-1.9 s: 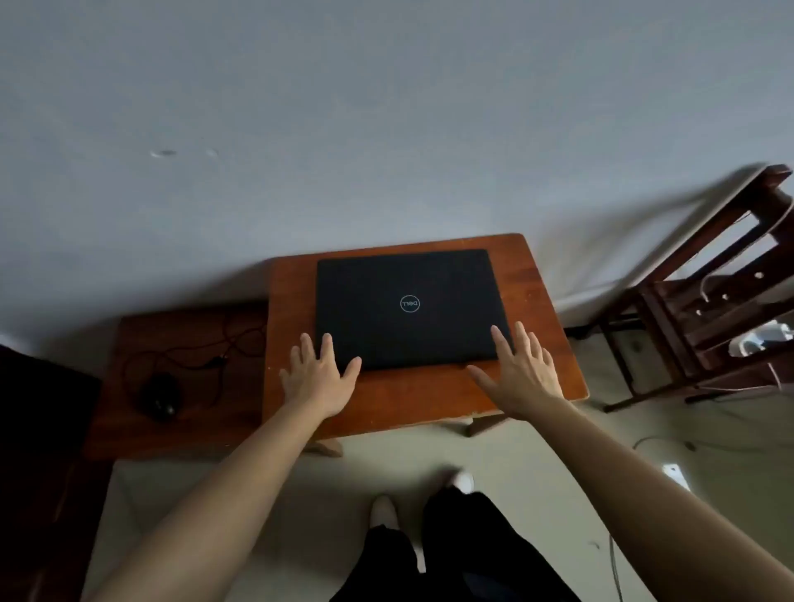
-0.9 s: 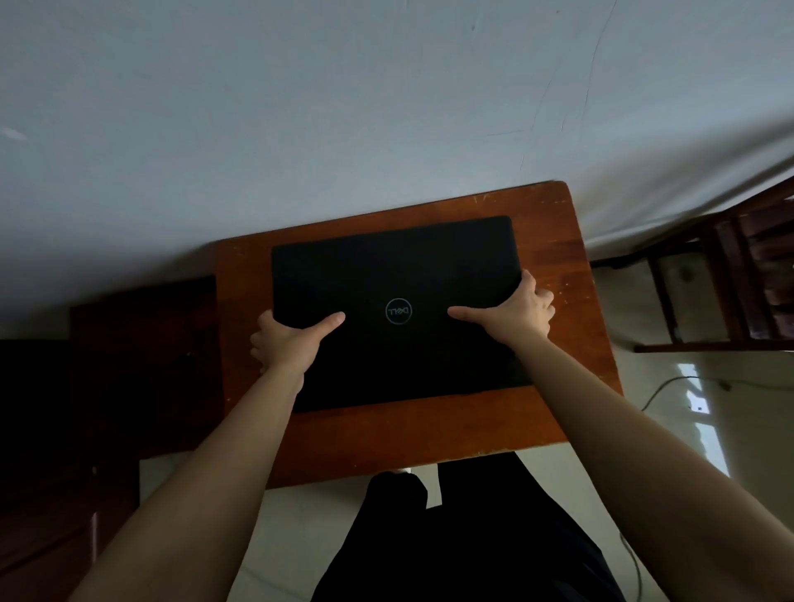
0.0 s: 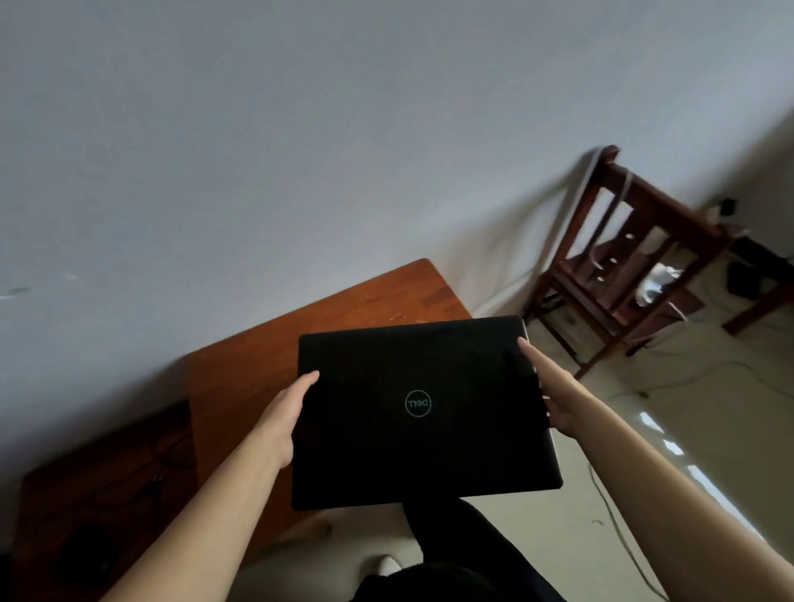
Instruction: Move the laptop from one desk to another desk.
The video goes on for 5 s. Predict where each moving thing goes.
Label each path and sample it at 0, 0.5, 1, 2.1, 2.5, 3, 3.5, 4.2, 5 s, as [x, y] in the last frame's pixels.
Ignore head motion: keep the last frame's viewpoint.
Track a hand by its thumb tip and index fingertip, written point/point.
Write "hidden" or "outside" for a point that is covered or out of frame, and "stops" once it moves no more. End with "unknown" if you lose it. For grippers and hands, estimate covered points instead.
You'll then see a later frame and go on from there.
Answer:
black Dell laptop: [419, 407] [649, 484] outside outside outside outside outside outside outside
left hand: [324, 371]/[323, 390] [537, 354]/[516, 383] outside/[775, 384] outside outside outside outside outside outside
right hand: [513, 337]/[506, 370] outside outside outside outside outside outside outside outside

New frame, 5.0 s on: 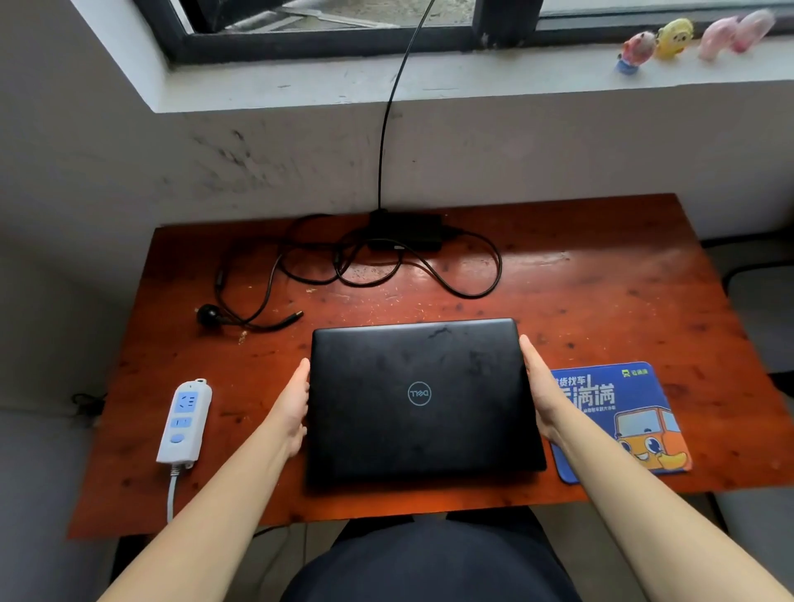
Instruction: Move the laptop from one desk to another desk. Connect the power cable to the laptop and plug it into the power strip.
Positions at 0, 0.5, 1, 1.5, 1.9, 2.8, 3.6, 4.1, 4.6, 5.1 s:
black power cable with adapter and plug: [325, 263] [325, 263] [325, 263] [325, 263] [325, 263] [289, 278] stops
left hand: [311, 361]/[319, 380] [328, 383]/[316, 384] [348, 392]/[334, 393] [302, 374]/[278, 354] [290, 341]/[278, 313] [288, 353]/[292, 346] [294, 348]/[300, 343] [258, 347]/[263, 337] [244, 346]/[243, 335] [202, 332]/[206, 303]
right hand: [512, 334]/[482, 360] [474, 392]/[508, 369] [444, 379]/[463, 332] [367, 379]/[381, 332] [316, 366]/[340, 328] [333, 369]/[348, 333] stops

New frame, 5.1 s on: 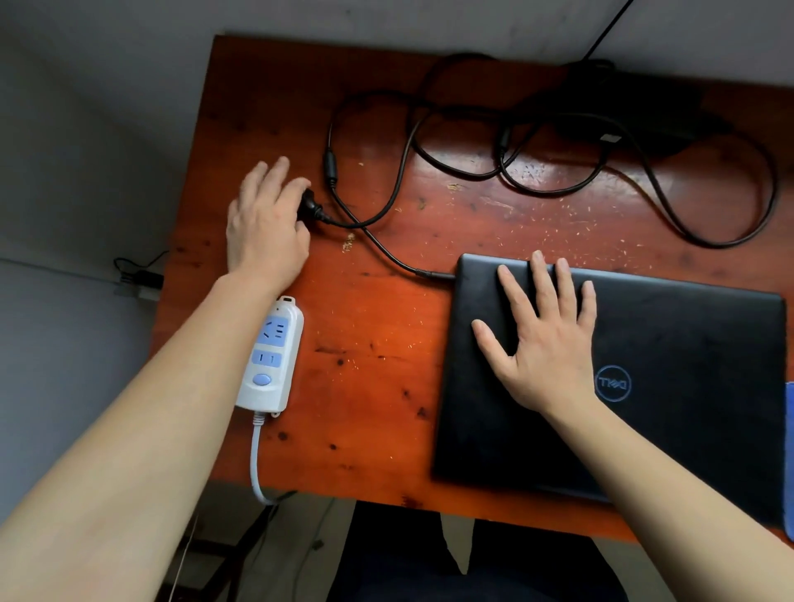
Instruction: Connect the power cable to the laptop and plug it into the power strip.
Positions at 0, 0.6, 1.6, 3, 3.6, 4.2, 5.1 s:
black power cable with adapter and plug: [428, 159] [426, 162] [475, 164] [479, 176] [476, 175] [481, 179] [486, 179]
white and blue power strip: [270, 356] hidden [304, 325] [332, 341] [323, 340] [335, 341] [340, 354]
left hand: [293, 225]/[301, 180] [342, 304]/[337, 266] [330, 367]/[276, 341] [349, 386]/[308, 342] [341, 396]/[294, 357] [339, 406]/[305, 363] [387, 393]/[319, 317]
right hand: [483, 321]/[511, 269] [390, 306]/[384, 254] [394, 335]/[396, 338] [394, 357]/[398, 338] [369, 356]/[389, 345] [381, 348]/[397, 345] [392, 355]/[424, 348]

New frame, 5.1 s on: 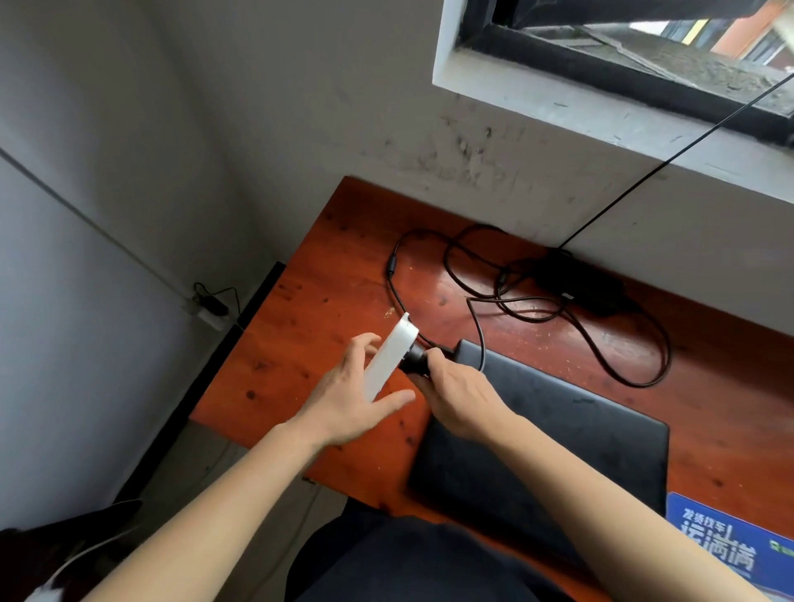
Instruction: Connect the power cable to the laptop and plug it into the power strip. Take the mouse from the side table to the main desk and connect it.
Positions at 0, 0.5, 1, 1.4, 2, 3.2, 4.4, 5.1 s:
black power cable with adapter and plug: [484, 295] [487, 294] [487, 295] [486, 293] [466, 288] [466, 288] hidden hidden
white and blue power strip: [390, 357] [367, 380] [372, 366] [363, 356] [333, 324] [363, 411] hidden hidden
left hand: [407, 387]/[379, 339] [365, 329]/[378, 353] [378, 313]/[389, 350] [373, 316]/[373, 328] [334, 335]/[325, 315] outside unknown
right hand: [411, 374]/[430, 375] [401, 372]/[419, 379] [407, 356]/[422, 361] [395, 350]/[404, 348] [445, 413]/[457, 366] [339, 567]/[328, 472] unknown

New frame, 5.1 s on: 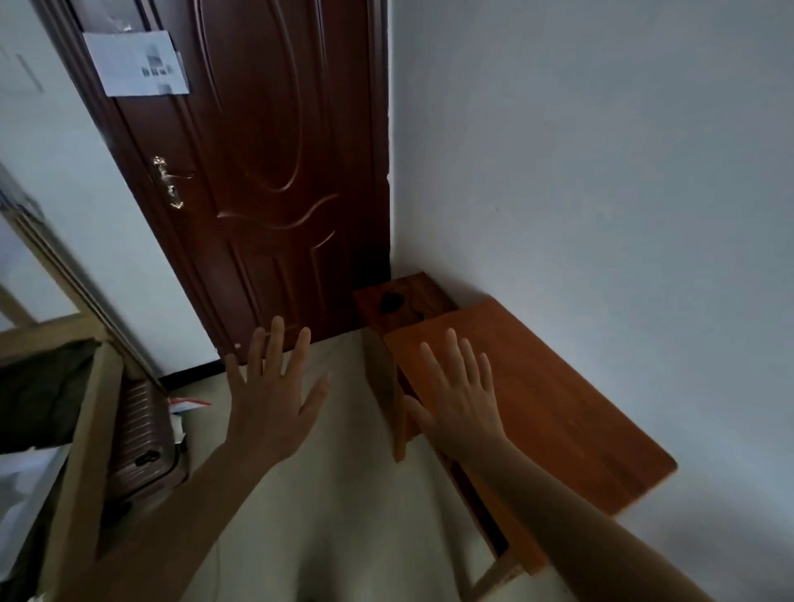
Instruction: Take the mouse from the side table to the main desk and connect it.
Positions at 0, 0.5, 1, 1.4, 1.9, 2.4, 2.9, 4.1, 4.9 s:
black wired mouse: [391, 302] [391, 302] [391, 302] [391, 302] [391, 302] [392, 298] [379, 292] [402, 235] [428, 186]
left hand: [324, 375]/[304, 336] [315, 265]/[310, 247] [367, 236]/[368, 221] [391, 263]/[397, 256] [395, 297]/[399, 292] [392, 301]/[396, 288] [370, 295]/[382, 281] [398, 241]/[406, 226] [413, 197]/[438, 175]
right hand: [406, 393]/[425, 345] [379, 290]/[404, 266] [405, 263]/[425, 251] [407, 286]/[425, 282] [408, 313]/[419, 308] [402, 314]/[407, 317] [432, 288]/[436, 288] [466, 251]/[466, 258] [385, 225]/[384, 227]

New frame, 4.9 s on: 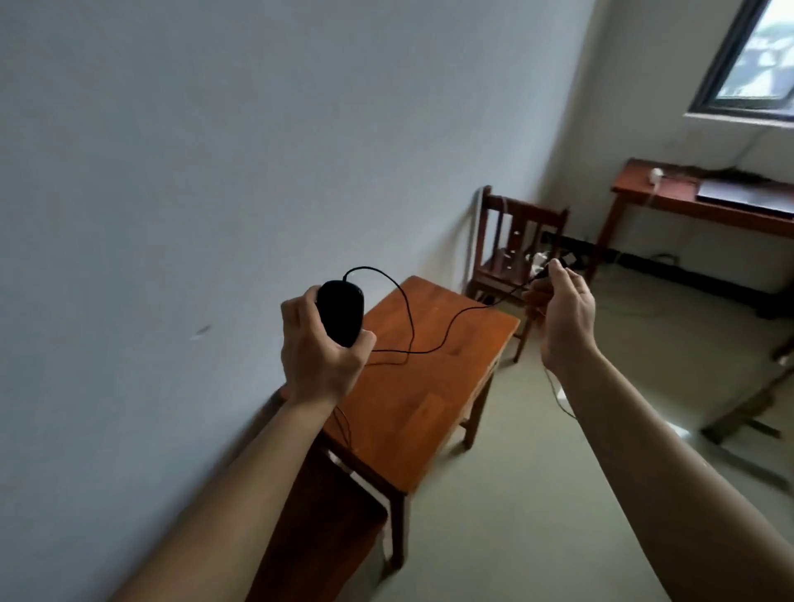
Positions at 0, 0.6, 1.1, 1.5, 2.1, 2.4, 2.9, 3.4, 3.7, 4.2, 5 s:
black wired mouse: [339, 312] [647, 289] [701, 238] [741, 194] [793, 149] outside outside outside outside outside outside
left hand: [365, 332]/[325, 291] [674, 311]/[637, 266] [722, 250]/[694, 219] [760, 202]/[739, 179] outside/[791, 137] outside outside outside outside outside outside
right hand: [553, 263]/[544, 272] outside outside outside outside outside outside outside outside outside outside

